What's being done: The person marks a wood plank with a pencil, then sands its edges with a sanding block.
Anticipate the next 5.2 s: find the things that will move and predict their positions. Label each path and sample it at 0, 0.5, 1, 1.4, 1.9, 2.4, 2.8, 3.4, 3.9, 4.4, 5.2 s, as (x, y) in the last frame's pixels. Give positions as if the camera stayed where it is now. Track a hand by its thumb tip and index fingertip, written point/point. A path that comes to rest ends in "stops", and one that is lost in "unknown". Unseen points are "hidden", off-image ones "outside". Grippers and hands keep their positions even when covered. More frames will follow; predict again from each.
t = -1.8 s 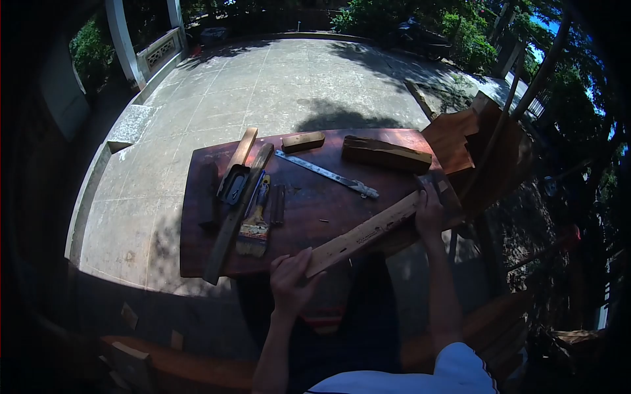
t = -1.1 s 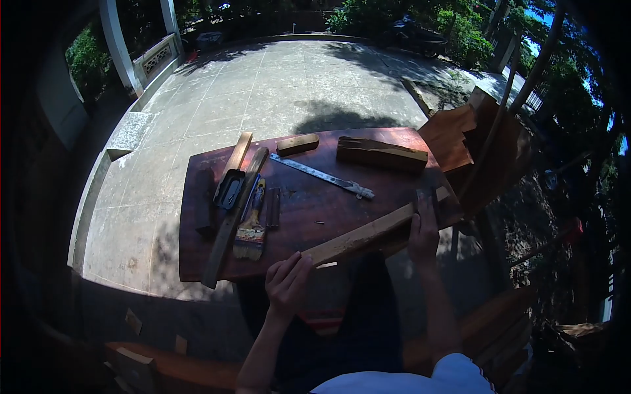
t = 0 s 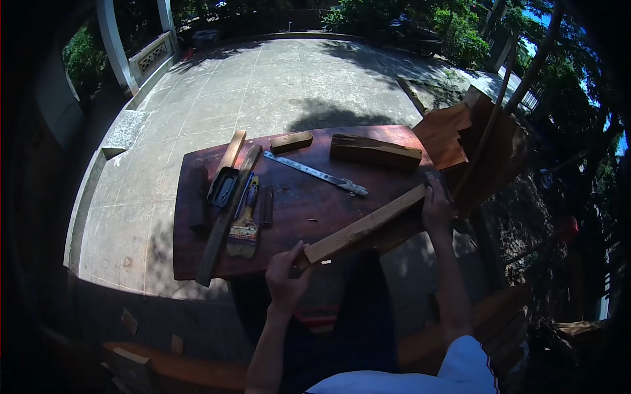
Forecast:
curled dark sandpaper: (436, 182) (419, 191) (407, 185) (369, 201) (406, 189) (382, 198) (403, 197) (414, 186) (408, 187) (346, 224) (399, 195)
left hand: (313, 265)/(300, 241) (314, 263)/(301, 241) (314, 264)/(298, 238) (314, 266)/(297, 239) (312, 284)/(293, 254) (309, 283)/(293, 256) (318, 279)/(302, 254) (317, 279)/(302, 252) (319, 277)/(302, 249) stops
right hand: (428, 188)/(430, 178) (406, 206)/(411, 192) (401, 197)/(402, 186) (365, 221)/(365, 205) (396, 201)/(398, 188) (377, 217)/(376, 201) (391, 217)/(393, 201) (403, 206)/(407, 192) (385, 209)/(391, 195) (340, 254)/(342, 233) (388, 215)/(393, 201)

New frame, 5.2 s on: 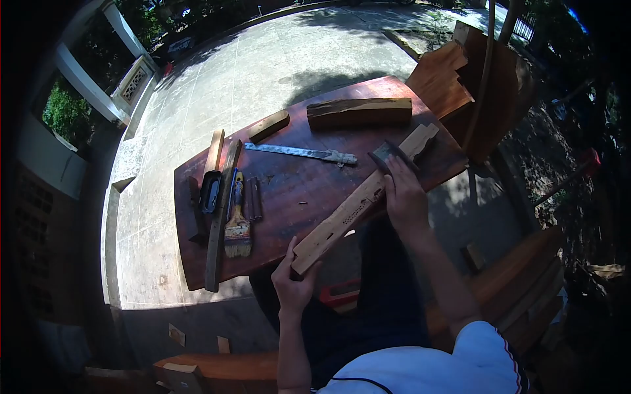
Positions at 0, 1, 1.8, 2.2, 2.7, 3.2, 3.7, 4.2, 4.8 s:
curled dark sandpaper: (388, 156) (390, 153) (421, 128) (415, 130) (400, 140) (381, 158) (338, 199) (379, 161) (426, 128)
right hand: (380, 181)/(384, 164) (388, 176)/(390, 157) (413, 143)/(418, 133) (407, 154)/(411, 141) (396, 161)/(399, 147) (377, 173)/(377, 159) (346, 228)/(342, 207) (384, 184)/(383, 165) (421, 147)/(424, 134)

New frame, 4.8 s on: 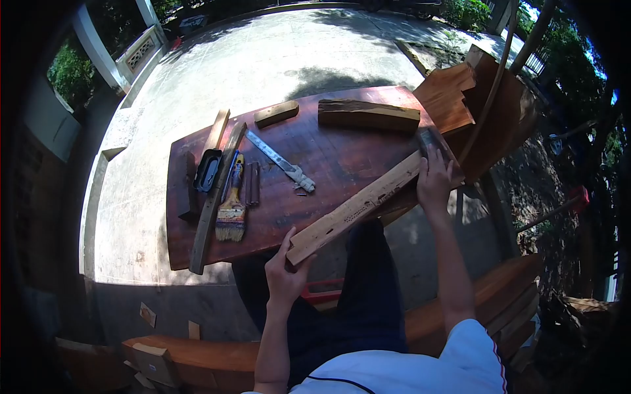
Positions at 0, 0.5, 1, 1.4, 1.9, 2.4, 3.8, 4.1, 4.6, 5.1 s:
long light wooden plank: (367, 201) (365, 200) (342, 201) (347, 198) (347, 198) (347, 198) (347, 198) (347, 198) (346, 199) (337, 204)
curled dark sandpaper: (431, 141) (411, 152) (320, 225) (297, 299) (191, 210) (216, 200) (234, 236) stops
yellow-handled paintbrush: (234, 203) (234, 203) (234, 203) (234, 203) (234, 203) (235, 192) (285, 238) (303, 240) (288, 187) (341, 138)
left hand: (316, 256)/(293, 226) (313, 257)/(292, 228) (288, 263)/(259, 235) (296, 306)/(278, 288) (192, 222)/(179, 219) (248, 223)/(228, 205) (242, 261)/(239, 254) (279, 272)/(257, 256) (284, 259)/(254, 242) (284, 258)/(260, 243)
right hand: (425, 158)/(428, 147) (409, 173)/(411, 158) (333, 252)/(327, 233) (309, 302)/(307, 292) (381, 217)/(391, 190) (378, 220)/(390, 191) (341, 245)/(346, 213) (288, 254)/(277, 232) (279, 204)/(280, 197) (339, 162)/(339, 158)

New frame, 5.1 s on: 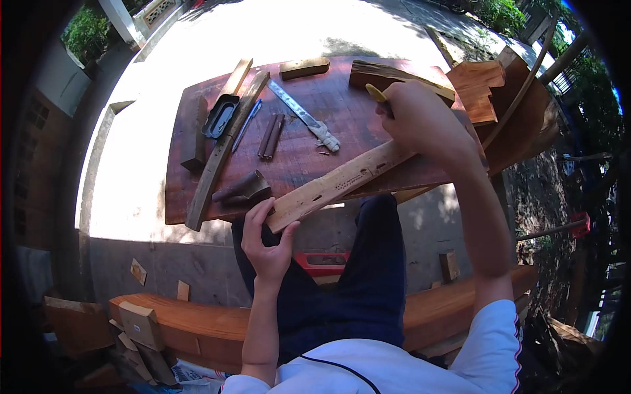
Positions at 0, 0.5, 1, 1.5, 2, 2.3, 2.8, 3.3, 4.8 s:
long light wooden plank: (363, 169) (360, 171) (360, 171) (361, 171) (367, 168) (369, 167) (371, 166) (369, 167) (375, 163)
yellow-handled paintbrush: (380, 98) (455, 90) (444, 95) (454, 95) (461, 102) (453, 104) (355, 192) (344, 215) (433, 151)
left hand: (296, 221)/(272, 200) (298, 223)/(275, 202) (297, 223)/(277, 203) (298, 223)/(277, 203) (305, 224)/(285, 205) (308, 221)/(287, 202) (315, 218)/(291, 196) (316, 220)/(278, 189) (320, 220)/(295, 196)
right hand: (376, 121)/(376, 117) (440, 96)/(443, 95) (442, 91)/(445, 91) (445, 97)/(448, 92) (449, 106)/(453, 103) (433, 109)/(435, 108) (349, 196)/(340, 189) (353, 229)/(338, 217) (428, 163)/(425, 151)

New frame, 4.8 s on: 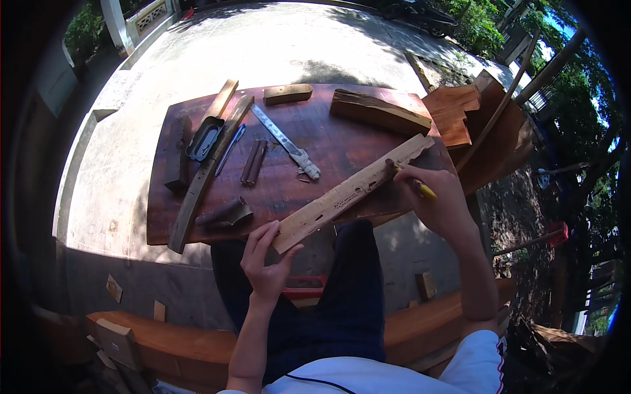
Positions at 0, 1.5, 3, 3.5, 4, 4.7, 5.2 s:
yellow-handled paintbrush: (410, 179) (389, 188) (355, 202) (314, 282) (343, 241) (386, 214) (445, 128)
left hand: (301, 246)/(278, 222) (308, 265)/(296, 245) (301, 248)/(286, 224) (303, 247)/(287, 223) (306, 246)/(291, 223) (303, 260)/(287, 237) (295, 267)/(277, 242)
right hand: (405, 191)/(402, 180) (392, 196)/(386, 184) (358, 209)/(356, 191) (327, 269)/(306, 258) (349, 246)/(331, 226) (380, 208)/(374, 200) (436, 134)/(433, 131)

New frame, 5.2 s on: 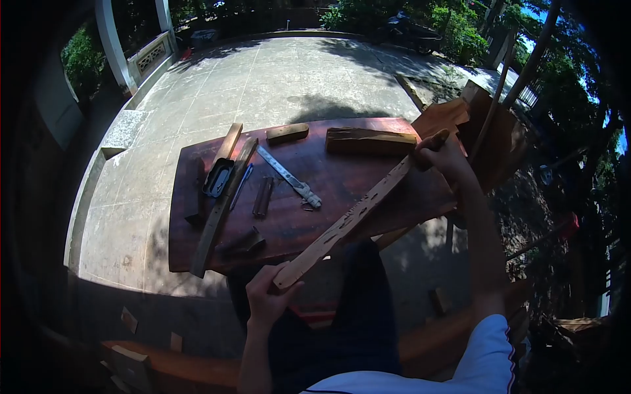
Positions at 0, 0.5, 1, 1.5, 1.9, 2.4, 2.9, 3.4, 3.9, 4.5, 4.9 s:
long light wooden plank: (350, 219) (342, 218) (339, 212) (344, 213) (341, 211) (337, 218) (339, 214) (336, 216) (339, 210) stops
yellow-handled paintbrush: (428, 147) (378, 205) (341, 219) (301, 293) (347, 233) (397, 167) (399, 149) (379, 169) (333, 237) (310, 274) (340, 265)
left hand: (304, 283)/(288, 263) (282, 270)/(282, 266) (291, 278)/(273, 258) (296, 276)/(278, 258) (299, 277)/(279, 259) (289, 285)/(270, 267) (289, 285)/(271, 266) (287, 282)/(268, 262) (289, 281)/(270, 263) (289, 282)/(270, 259) (291, 278)/(291, 262)
right hand: (420, 154)/(418, 152) (376, 210)/(369, 203) (348, 234)/(336, 218) (312, 292)/(293, 281) (352, 236)/(342, 229) (384, 181)/(382, 178) (392, 161)/(388, 158) (375, 173)/(371, 168) (335, 241)/(329, 224) (311, 281)/(308, 269) (339, 267)/(332, 254)

